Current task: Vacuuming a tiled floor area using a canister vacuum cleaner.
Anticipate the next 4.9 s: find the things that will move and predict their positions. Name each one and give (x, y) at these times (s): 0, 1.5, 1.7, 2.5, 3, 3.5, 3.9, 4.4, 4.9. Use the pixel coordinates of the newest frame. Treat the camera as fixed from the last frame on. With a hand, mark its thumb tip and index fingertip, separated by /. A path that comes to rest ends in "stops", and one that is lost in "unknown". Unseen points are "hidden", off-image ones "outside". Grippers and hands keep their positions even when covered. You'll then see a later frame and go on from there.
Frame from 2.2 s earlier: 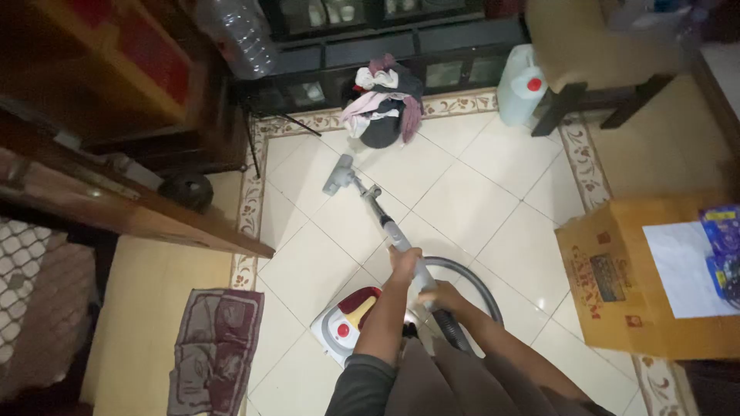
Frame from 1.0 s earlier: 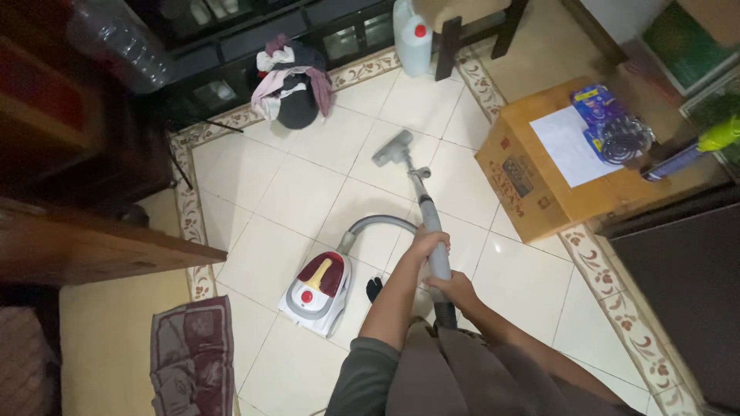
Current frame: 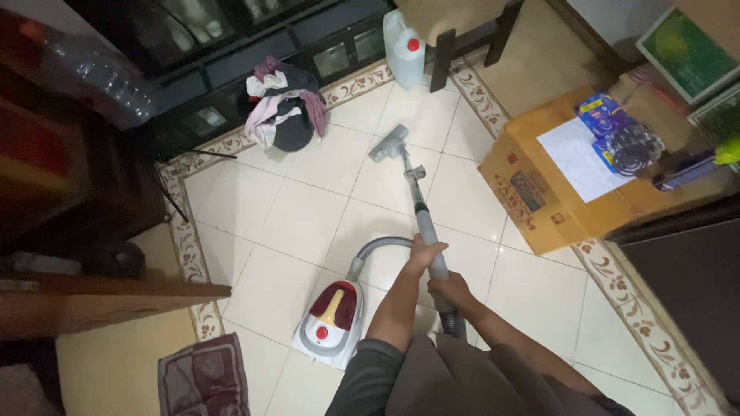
grey vacuum wand with floor head and hose: (421, 208) (447, 238) (452, 243) (396, 203) (338, 190) (341, 193) (375, 207) (451, 219) (436, 186)
left hand: (446, 242)/(428, 233) (478, 250)/(454, 249) (484, 253)/(462, 248) (430, 214)/(410, 208) (368, 204)/(355, 201) (378, 215)/(360, 207) (412, 230)/(396, 219) (491, 239)/(475, 232) (467, 201)/(456, 199)
right hand: (429, 285)/(432, 284) (490, 315)/(479, 303) (500, 316)/(487, 305) (428, 259)/(421, 262) (365, 245)/(364, 249) (370, 251)/(371, 252) (404, 270)/(408, 268) (480, 289)/(477, 284) (453, 243)/(449, 240)

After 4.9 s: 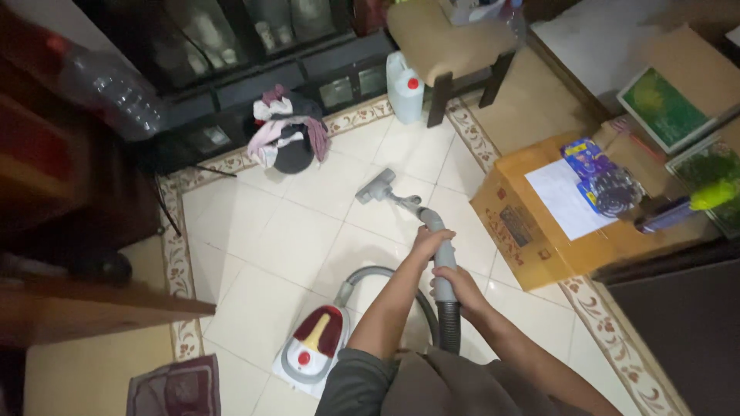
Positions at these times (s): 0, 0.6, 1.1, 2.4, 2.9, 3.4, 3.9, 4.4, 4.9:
grey vacuum wand with floor head and hose: (424, 215) (368, 191) (398, 188) (415, 221) (484, 261) (490, 246) (417, 207) (369, 185) (394, 175)
left hand: (452, 232)/(444, 229) (391, 204)/(372, 207) (430, 201)/(419, 201) (445, 247)/(430, 241) (521, 290)/(495, 277) (526, 274)/(500, 262) (446, 227)/(428, 223) (392, 206)/(380, 201) (423, 195)/(407, 188)
right hand: (437, 269)/(434, 267) (376, 240)/(378, 240) (417, 230)/(419, 234) (436, 282)/(433, 286) (512, 329)/(506, 335) (516, 313)/(506, 315) (432, 264)/(433, 268) (386, 240)/(384, 245) (409, 225)/(407, 231)

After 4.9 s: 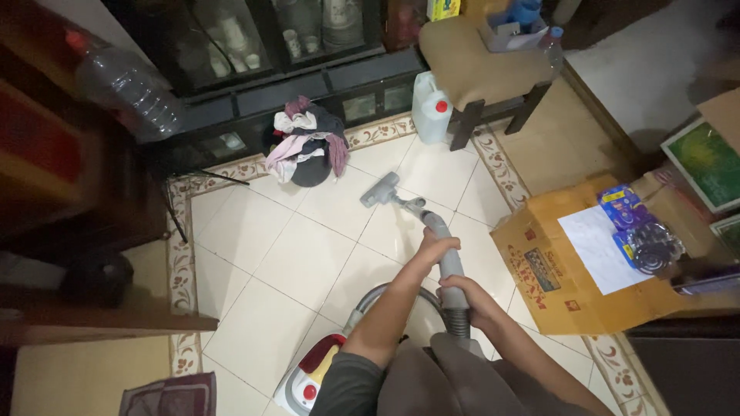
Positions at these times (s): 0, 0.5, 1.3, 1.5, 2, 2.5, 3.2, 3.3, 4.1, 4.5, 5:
grey vacuum wand with floor head and hose: (428, 217) (441, 206) (447, 235) (466, 249) (528, 295) (547, 298) (496, 249) (489, 240) (429, 203) (413, 200) (406, 221)
left hand: (458, 241)/(439, 228) (464, 229)/(449, 214) (473, 271)/(446, 252) (494, 289)/(464, 267) (563, 339)/(530, 312) (574, 336)/(540, 308) (513, 273)/(483, 253) (505, 265)/(475, 246) (451, 217)/(425, 210) (433, 214)/(409, 203) (429, 248)/(403, 232)
right hand: (443, 280)/(439, 284) (444, 260)/(438, 263) (459, 308)/(456, 312) (479, 328)/(475, 333) (548, 387)/(542, 389) (567, 380)/(551, 378) (500, 334)/(496, 319) (491, 320)/(487, 309) (452, 273)/(446, 263) (435, 254)/(423, 260) (419, 289)/(416, 295)

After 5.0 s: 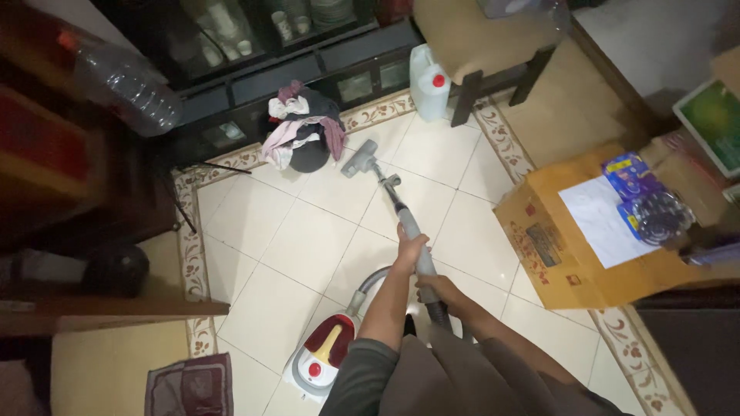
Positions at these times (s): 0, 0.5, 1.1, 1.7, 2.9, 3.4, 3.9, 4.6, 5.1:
grey vacuum wand with floor head and hose: (401, 209) (456, 249) (565, 298) (523, 266) (410, 190) (424, 197) (480, 235) (493, 213) (420, 160)
left hand: (427, 235)/(399, 220) (488, 283)/(450, 259) (605, 331)/(555, 288) (551, 299)/(515, 259) (437, 221)/(418, 209) (460, 224)/(440, 217) (516, 264)/(507, 260) (521, 243)/(512, 238) (443, 180)/(427, 178)
right hand: (417, 279)/(415, 285) (482, 333)/(476, 334) (602, 396)/(586, 390) (536, 355)/(528, 350) (425, 260)/(423, 260) (454, 264)/(449, 269) (515, 309)/(508, 310) (510, 278)/(502, 284) (432, 214)/(434, 222)

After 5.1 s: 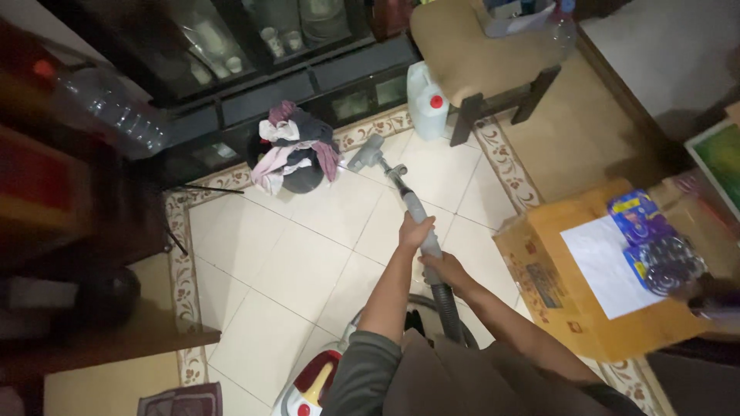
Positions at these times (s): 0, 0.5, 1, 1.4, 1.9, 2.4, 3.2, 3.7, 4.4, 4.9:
grey vacuum wand with floor head and hose: (409, 196) (376, 182) (420, 180) (409, 168) (422, 180) (438, 190) (425, 210) (503, 253) (507, 238) (472, 209)
left hand: (434, 218)/(418, 213) (404, 214)/(377, 196) (447, 201)/(434, 191) (428, 190)/(403, 179) (450, 198)/(418, 189) (462, 200)/(447, 189) (451, 243)/(422, 215) (535, 296)/(498, 258) (530, 274)/(495, 246) (489, 240)/(469, 220)
right hand: (420, 258)/(423, 263) (387, 244)/(394, 246) (434, 250)/(434, 243) (407, 226)/(407, 226) (439, 244)/(441, 238) (454, 249)/(451, 246) (436, 284)/(436, 279) (510, 341)/(509, 336) (508, 316)/(508, 310) (462, 277)/(462, 279)

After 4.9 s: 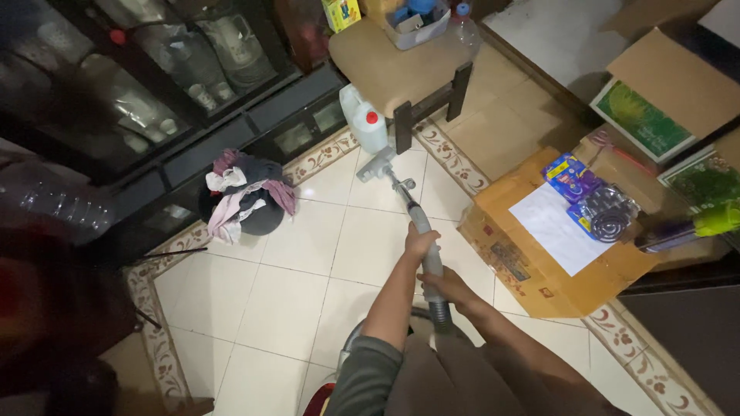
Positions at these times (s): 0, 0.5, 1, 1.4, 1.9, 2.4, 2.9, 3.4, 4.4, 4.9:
grey vacuum wand with floor head and hose: (415, 209) (438, 231) (488, 250) (466, 220) (464, 214) (488, 205) (450, 187) (470, 226) (518, 264) (471, 260)
left hand: (438, 233)/(419, 219) (466, 263)/(440, 244) (514, 276)/(510, 258) (490, 244)/(471, 228) (497, 252)/(459, 224) (514, 238)/(495, 202) (469, 216)/(454, 193) (497, 264)/(463, 236) (543, 284)/(502, 258) (498, 278)/(460, 263)
right hand: (419, 275)/(422, 276) (444, 307)/(450, 307) (485, 327)/(483, 317) (466, 289)/(468, 287) (475, 289)/(478, 287) (486, 268)/(485, 263) (443, 249)/(446, 245) (476, 302)/(479, 303) (541, 353)/(528, 347) (511, 349)/(504, 337)

